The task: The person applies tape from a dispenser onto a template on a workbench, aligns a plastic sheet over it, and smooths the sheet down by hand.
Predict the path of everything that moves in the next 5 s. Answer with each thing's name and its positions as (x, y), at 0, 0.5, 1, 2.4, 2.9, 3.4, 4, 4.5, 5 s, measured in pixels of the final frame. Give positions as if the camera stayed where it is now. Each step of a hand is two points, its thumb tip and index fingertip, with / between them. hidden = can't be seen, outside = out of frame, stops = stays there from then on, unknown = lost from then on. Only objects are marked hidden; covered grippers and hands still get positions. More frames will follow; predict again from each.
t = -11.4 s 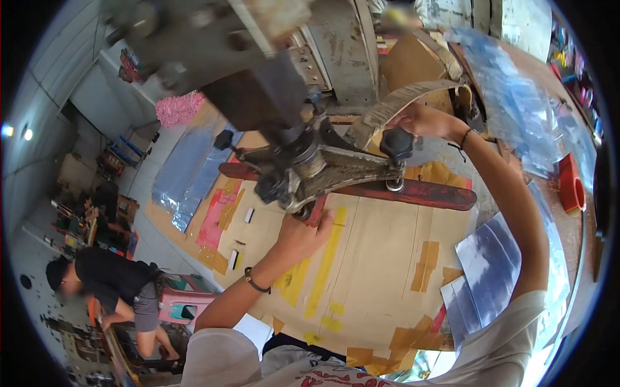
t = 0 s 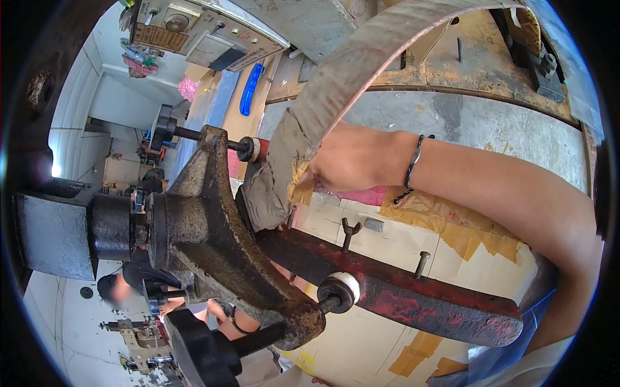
right hand: (316, 187)/(304, 190) (328, 158)/(310, 178) (335, 153)/(303, 175) outside (301, 277)/(307, 245) (312, 248)/(318, 209) (301, 262)/(321, 228) (302, 260)/(326, 227) (290, 282)/(318, 252)

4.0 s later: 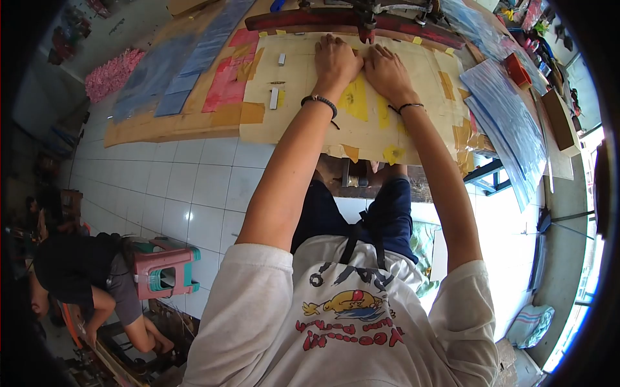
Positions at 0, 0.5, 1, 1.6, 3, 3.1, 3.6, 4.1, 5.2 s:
left hand: (357, 51)/(336, 38) (356, 48)/(333, 33) (356, 52)/(333, 34) (357, 99)/(334, 74) (348, 109)/(347, 91) (348, 109)/(347, 91) (345, 109)/(348, 93) (346, 110)/(348, 93) (360, 115)/(349, 92)
right hand: (366, 58)/(370, 45) (363, 60)/(373, 44) (363, 69)/(375, 51) (369, 88)/(378, 69) (373, 93)/(375, 80) (372, 94)/(375, 80) (373, 95)/(373, 82) (373, 96)/(373, 85) (374, 96)/(372, 88)

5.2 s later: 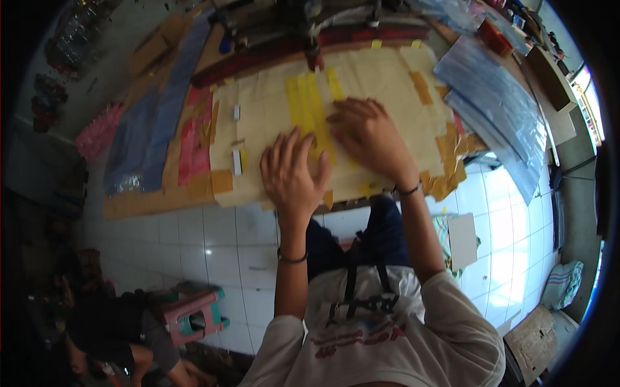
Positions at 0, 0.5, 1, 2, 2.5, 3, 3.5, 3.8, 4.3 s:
left hand: (327, 158)/(310, 135) (337, 174)/(315, 135) (339, 178)/(321, 135) (341, 179)/(323, 134) unknown

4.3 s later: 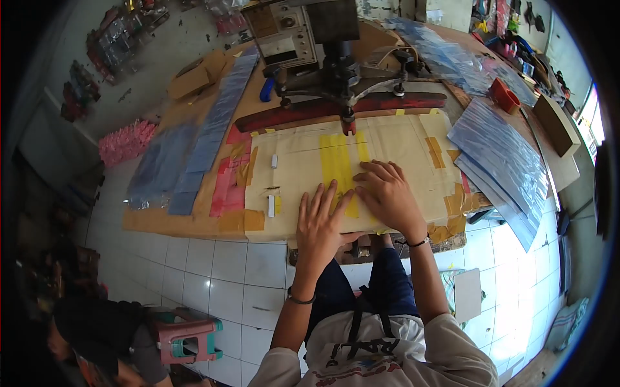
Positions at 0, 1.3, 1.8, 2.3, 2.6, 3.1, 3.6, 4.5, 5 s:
left hand: (358, 231)/(349, 190) (358, 235)/(347, 192) (356, 236)/(348, 191) (358, 235)/(348, 192) (358, 236)/(348, 192) (358, 235)/(348, 192) (358, 235)/(347, 192) (359, 238)/(348, 193) (406, 245)/(398, 197)
right hand: (361, 189)/(360, 179) (458, 153)/(459, 138) (453, 146)/(452, 135) (455, 142)/(453, 135) (455, 144)/(451, 137) (456, 145)/(452, 138) (455, 145)/(452, 138) (474, 129)/(474, 133) (503, 148)/(502, 140)

